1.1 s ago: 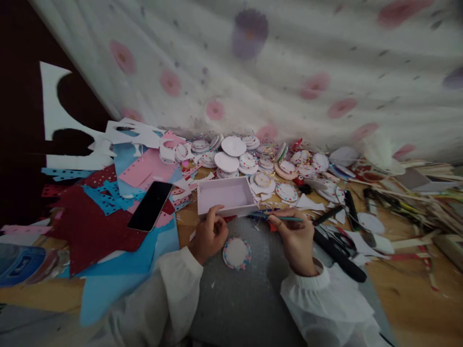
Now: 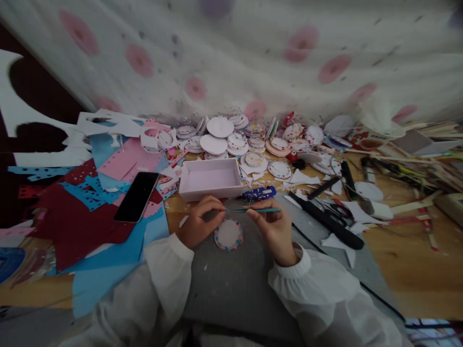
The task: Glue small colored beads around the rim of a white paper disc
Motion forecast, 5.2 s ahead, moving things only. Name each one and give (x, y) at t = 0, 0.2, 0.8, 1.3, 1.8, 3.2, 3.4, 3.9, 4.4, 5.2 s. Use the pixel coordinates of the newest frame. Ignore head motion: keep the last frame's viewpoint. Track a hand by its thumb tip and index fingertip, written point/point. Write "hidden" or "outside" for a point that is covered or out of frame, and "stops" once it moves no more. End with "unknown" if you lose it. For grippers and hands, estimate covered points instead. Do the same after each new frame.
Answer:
thin teal strip: (265, 210) (268, 210) (267, 211) (266, 212) (265, 212) (220, 227) (217, 229) (214, 235) (210, 238) (211, 238)
left hand: (224, 213)/(226, 213) (224, 212)/(226, 213) (224, 211)/(226, 213) (225, 212)/(228, 214) (226, 212)/(228, 214) (221, 208)/(221, 219) (219, 208)/(218, 220) (222, 215)/(220, 228) (222, 218)/(218, 231) (223, 220)/(220, 233)
right hand: (247, 210)/(254, 209) (251, 208)/(258, 208) (251, 209)/(257, 209) (249, 210)/(255, 211) (248, 211)/(254, 212) (254, 215)/(247, 214) (268, 197)/(282, 194) (264, 207)/(275, 202) (257, 206)/(267, 198) (260, 208)/(266, 199)

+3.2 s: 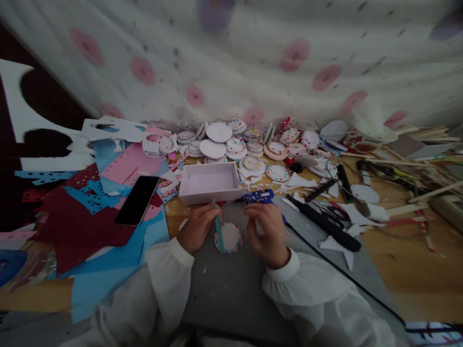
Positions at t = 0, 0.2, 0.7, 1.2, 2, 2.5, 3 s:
thin teal strip: (219, 229) (216, 231) (213, 237) (209, 240) (210, 240) (209, 239) (194, 258)
white paper disc with teal and pink beaded rim: (229, 237) (229, 237) (229, 237) (229, 237) (229, 237) (229, 237) (227, 246)
left hand: (220, 211)/(219, 221) (218, 210)/(217, 222) (221, 218)/(219, 230) (221, 220)/(217, 233) (222, 222)/(219, 235) (223, 226)/(218, 237) (217, 246)/(209, 256)
right hand: (252, 217)/(245, 215) (266, 199)/(279, 196) (263, 210)/(273, 205) (255, 209)/(265, 200) (258, 210)/(264, 202) (259, 211)/(264, 203) (262, 213)/(264, 201)

